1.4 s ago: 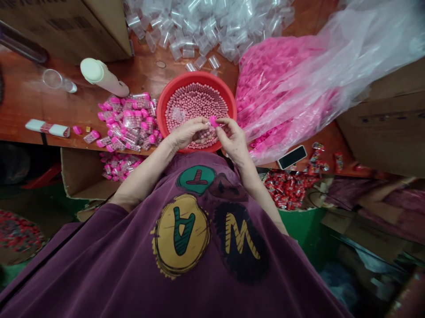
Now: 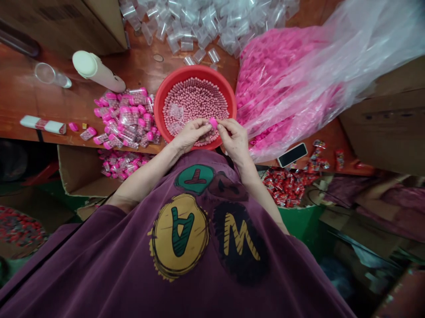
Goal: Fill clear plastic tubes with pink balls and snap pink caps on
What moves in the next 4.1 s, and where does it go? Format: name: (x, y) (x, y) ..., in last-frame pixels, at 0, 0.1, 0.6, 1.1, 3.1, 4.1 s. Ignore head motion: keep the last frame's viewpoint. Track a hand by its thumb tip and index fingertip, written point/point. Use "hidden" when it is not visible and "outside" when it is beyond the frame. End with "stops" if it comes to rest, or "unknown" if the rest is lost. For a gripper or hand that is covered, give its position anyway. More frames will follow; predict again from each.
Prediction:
clear plastic tube: (207, 129) (207, 129) (207, 133) (209, 132) (213, 128) (208, 139)
pink cap: (213, 122) (214, 122) (214, 127) (216, 126) (219, 126) (210, 133)
left hand: (219, 123)/(211, 127) (219, 122)/(211, 127) (221, 128)/(211, 131) (222, 128)/(214, 132) (219, 133)/(214, 128) (220, 139)/(212, 138)

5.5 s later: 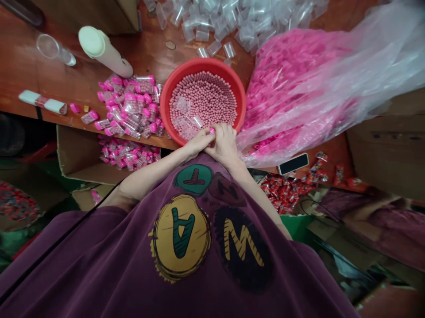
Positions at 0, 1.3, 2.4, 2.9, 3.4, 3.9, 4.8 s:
clear plastic tube: hidden hidden (217, 109) (213, 107) (207, 106) (219, 113) (219, 119)
pink cap: hidden hidden hidden hidden (253, 142) (237, 101) (226, 108)
left hand: (221, 132)/(215, 135) (203, 105)/(206, 109) (227, 102)/(231, 114) (222, 99)/(219, 110) (214, 89)/(224, 105) (223, 111)/(230, 110) (229, 116)/(227, 118)
right hand: (203, 144)/(206, 126) (229, 137)/(227, 134) (260, 135)/(268, 135) (255, 145)/(254, 144) (252, 146)/(252, 141) (240, 108)/(237, 99) (227, 118)/(229, 103)

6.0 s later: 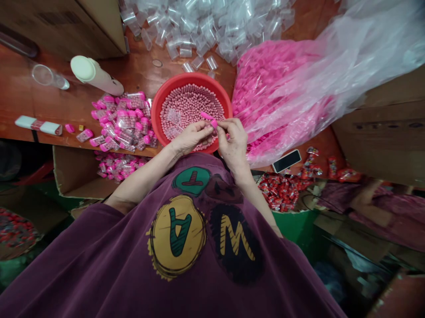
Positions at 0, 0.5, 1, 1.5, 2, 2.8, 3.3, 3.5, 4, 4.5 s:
clear plastic tube: (209, 130) (213, 131) (213, 130) (211, 133) (209, 134) (214, 136) (209, 134) (206, 136) (198, 139) (123, 163)
pink cap: (211, 120) (218, 120) (219, 121) (216, 124) (210, 123) (220, 126) (216, 129) (210, 128) (200, 133) (129, 163)
left hand: (221, 124)/(214, 129) (223, 127)/(219, 131) (229, 129)/(220, 131) (225, 129)/(218, 133) (224, 130)/(215, 134) (221, 123)/(219, 133) (219, 140)/(217, 128) (213, 136)/(214, 136) (203, 135)/(201, 144) (136, 163)/(133, 159)
right hand: (218, 126)/(214, 126) (223, 128)/(219, 128) (223, 130)/(218, 130) (221, 131)/(217, 131) (218, 134)/(212, 130) (202, 147)/(214, 121) (209, 142)/(211, 120) (204, 142)/(207, 120) (195, 142)/(196, 134) (183, 132)/(182, 129)

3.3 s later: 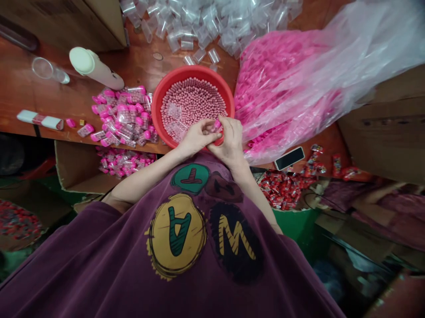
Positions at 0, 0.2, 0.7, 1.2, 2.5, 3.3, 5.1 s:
clear plastic tube: (211, 129) (207, 131) (199, 135) (124, 158) hidden hidden hidden
pink cap: (217, 124) (211, 123) (200, 128) (130, 158) hidden hidden hidden
clear plastic tube: hidden hidden hidden (185, 126) (206, 122) (194, 126) (222, 132)
left hand: (220, 135)/(218, 123) (214, 131)/(215, 131) (204, 130)/(202, 139) (136, 158)/(133, 154) (210, 129)/(211, 122) (196, 114)/(200, 126) (233, 124)/(229, 133)
right hand: (210, 137)/(213, 114) (205, 137)/(208, 115) (196, 138)/(197, 129) (184, 128)/(183, 124) (255, 136)/(250, 134) (200, 130)/(197, 123) (263, 123)/(266, 124)

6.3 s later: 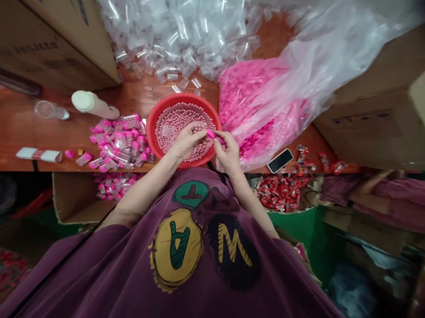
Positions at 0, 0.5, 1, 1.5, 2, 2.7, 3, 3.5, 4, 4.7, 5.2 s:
clear plastic tube: (201, 133) (204, 135) (205, 139) (205, 146) (206, 146) (204, 148) (202, 146) (202, 149) (204, 147) (192, 150) (143, 168)
pink cap: (211, 134) (210, 129) (210, 131) (211, 138) (211, 139) (207, 141) (206, 138) (206, 143) (207, 140) (194, 143) (148, 161)
left hand: (211, 129)/(204, 125) (209, 134)/(205, 135) (217, 131)/(209, 140) (216, 139)/(209, 146) (221, 142)/(212, 146) (218, 141)/(209, 148) (216, 139)/(209, 145) (212, 143)/(207, 147) (214, 138)/(207, 146) (195, 139)/(194, 147) (151, 158)/(151, 161)
right hand: (213, 138)/(210, 132) (214, 132)/(212, 128) (215, 135)/(208, 132) (216, 143)/(209, 139) (217, 141)/(211, 138) (214, 147)/(205, 141) (215, 149)/(206, 140) (214, 140)/(212, 138) (200, 153)/(202, 135) (189, 157)/(190, 142) (173, 144)/(175, 136)

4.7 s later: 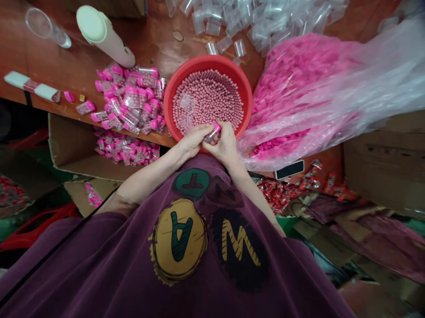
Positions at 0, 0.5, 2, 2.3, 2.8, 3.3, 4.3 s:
clear plastic tube: (211, 134) (153, 139) hidden hidden hidden hidden hidden
pink cap: (216, 127) (160, 133) hidden hidden hidden hidden hidden
clear plastic tube: hidden (197, 117) (200, 111) (207, 112) (216, 117) (226, 123) (211, 126)
pink cap: hidden hidden hidden hidden hidden (248, 150) (214, 117)
left hand: (219, 123)/(216, 132) (163, 130)/(162, 134) (200, 118)/(203, 103) (207, 118)/(208, 112) (220, 123)/(221, 121) (228, 129)/(228, 125) (218, 122)/(218, 126)
right hand: (204, 140)/(212, 124) (190, 121)/(194, 111) (200, 106)/(201, 113) (211, 107)/(205, 113) (257, 151)/(252, 152) (246, 150)/(246, 147) (223, 123)/(215, 116)

